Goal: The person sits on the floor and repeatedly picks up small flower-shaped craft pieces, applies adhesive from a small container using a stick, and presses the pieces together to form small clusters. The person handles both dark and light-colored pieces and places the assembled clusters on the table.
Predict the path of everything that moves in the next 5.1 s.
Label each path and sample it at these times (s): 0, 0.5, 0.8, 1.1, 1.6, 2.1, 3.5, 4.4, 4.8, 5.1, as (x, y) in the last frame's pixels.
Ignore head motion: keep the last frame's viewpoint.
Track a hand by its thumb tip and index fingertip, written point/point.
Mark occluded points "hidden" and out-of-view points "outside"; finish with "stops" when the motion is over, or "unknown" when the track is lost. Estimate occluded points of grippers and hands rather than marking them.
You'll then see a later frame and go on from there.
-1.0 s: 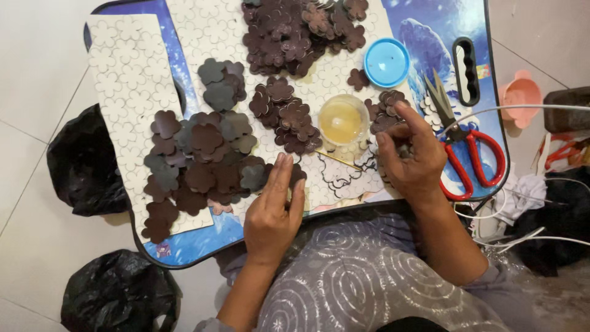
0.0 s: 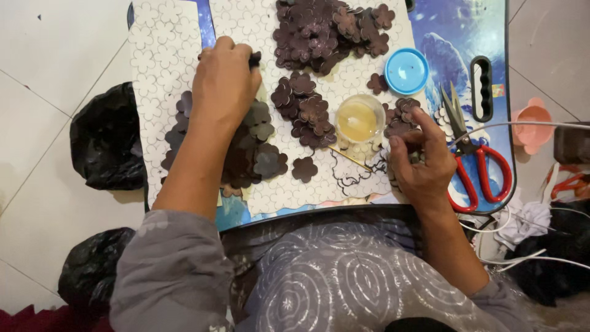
small bunch of dark flower pieces: (242, 61) (201, 57) (230, 115) hidden hidden hidden hidden hidden hidden hidden
left hand: (255, 70)/(245, 55) (200, 49)/(199, 41) (245, 152)/(223, 114) (248, 168)/(211, 131) (224, 167)/(211, 156) (198, 177)/(183, 143) (181, 193)/(158, 176) (132, 197)/(128, 175) (138, 198)/(127, 177) (157, 202)/(127, 183)
right hand: (395, 137)/(418, 111) (399, 136)/(423, 111) (397, 133)/(419, 112) (400, 132)/(423, 111) (404, 134)/(426, 110) (407, 134)/(428, 110) (404, 135)/(425, 112) (417, 141)/(417, 138) (431, 140)/(422, 139) (437, 140)/(432, 135)

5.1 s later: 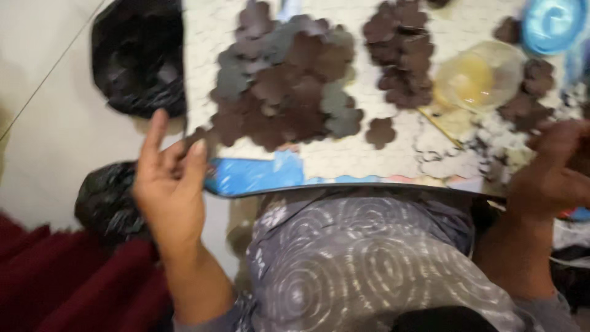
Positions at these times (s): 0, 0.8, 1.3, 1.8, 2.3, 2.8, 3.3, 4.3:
brown flower piece: (200, 143) (391, 166) hidden hidden hidden hidden hidden hidden
white flower piece: hidden hidden hidden (472, 151) (420, 134) (410, 130) (406, 130) (420, 126)
left hand: (195, 149)/(160, 120) (384, 169)/(392, 145) (406, 157)/(422, 138) (453, 156)/(461, 135) (405, 139)/(413, 122) (400, 135)/(396, 99) (397, 134)/(390, 97) (405, 129)/(403, 91)
right hand: (558, 130)/(550, 122) (490, 158)/(572, 111) (509, 158)/outside (478, 171)/(553, 110) (433, 124)/(458, 80) (430, 120)/(462, 80) (427, 127)/(468, 83) (444, 156)/(438, 130)

